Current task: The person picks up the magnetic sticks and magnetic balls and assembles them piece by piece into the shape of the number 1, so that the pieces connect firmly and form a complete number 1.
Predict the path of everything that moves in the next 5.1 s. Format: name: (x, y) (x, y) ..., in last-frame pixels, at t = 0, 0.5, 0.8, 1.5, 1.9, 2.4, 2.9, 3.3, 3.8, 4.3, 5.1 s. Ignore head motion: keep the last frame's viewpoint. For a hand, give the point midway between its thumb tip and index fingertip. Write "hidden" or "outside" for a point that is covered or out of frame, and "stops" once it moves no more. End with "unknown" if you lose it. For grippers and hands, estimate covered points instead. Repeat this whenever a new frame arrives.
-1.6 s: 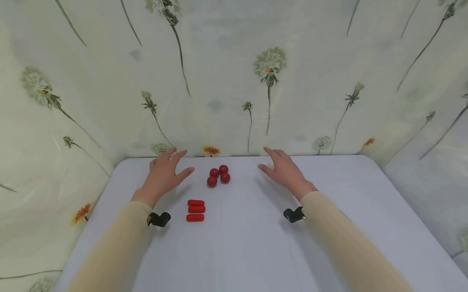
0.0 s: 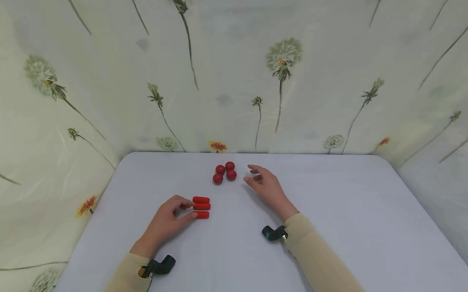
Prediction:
red magnetic ball: (231, 175) (231, 175) (231, 174) (235, 175) (246, 178) (254, 180) (259, 180) (265, 179) (269, 177) stops
left hand: (205, 208) (207, 214) (207, 214) (207, 214) (208, 214) (208, 214) (208, 214) (207, 214) (208, 214) (208, 214) (215, 215)
right hand: (255, 171) (245, 172) (241, 173) (242, 175) (253, 176) (261, 178) (266, 178) (273, 177) (277, 175) stops

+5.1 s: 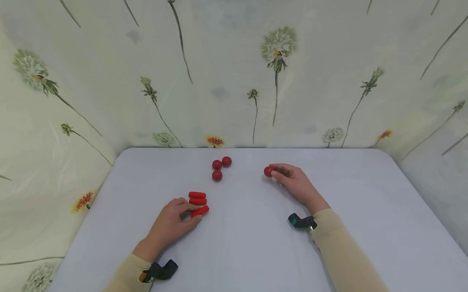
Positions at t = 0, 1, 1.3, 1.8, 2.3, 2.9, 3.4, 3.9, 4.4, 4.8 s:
red magnetic stick: (200, 211) (231, 210) (237, 208) (244, 202) (253, 196) (256, 189) (257, 187) stops
left hand: (211, 211) (241, 210) (246, 207) (252, 201) (262, 196) (264, 190) (265, 188) stops

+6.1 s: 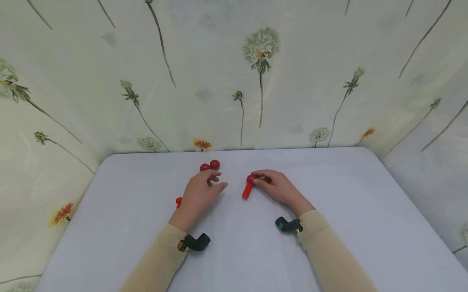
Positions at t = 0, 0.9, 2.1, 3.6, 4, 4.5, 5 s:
red magnetic ball: (205, 179) (205, 179) (207, 181) (227, 195) (231, 200) (235, 204) (239, 203)
left hand: (233, 179) (217, 177) (217, 180) (236, 195) (241, 200) (245, 203) (249, 203)

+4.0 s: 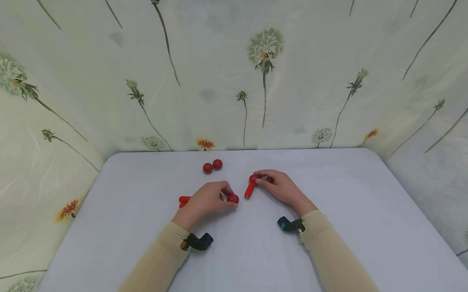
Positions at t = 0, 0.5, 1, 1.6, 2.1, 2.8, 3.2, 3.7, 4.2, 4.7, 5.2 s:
red magnetic ball: (233, 200) (238, 203) (242, 203) stops
left hand: (244, 199) (248, 203) (251, 203) (254, 201) (254, 202) (255, 202) (255, 201) (255, 201) (229, 201) (207, 202) (200, 204)

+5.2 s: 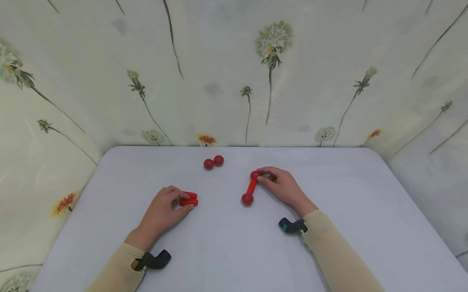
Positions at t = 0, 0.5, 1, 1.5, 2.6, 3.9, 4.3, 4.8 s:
red magnetic stick: (189, 202) (192, 206) (193, 208) (209, 213) (229, 212) (237, 209) stops
left hand: (202, 202) (203, 205) (205, 207) (221, 211) (239, 211) (247, 207) stops

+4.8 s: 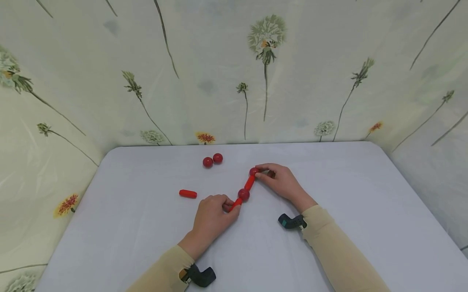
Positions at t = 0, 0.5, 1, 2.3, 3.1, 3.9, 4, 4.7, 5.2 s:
right hand: (264, 171) (265, 171) (264, 172) (268, 171) (259, 188) (254, 193) stops

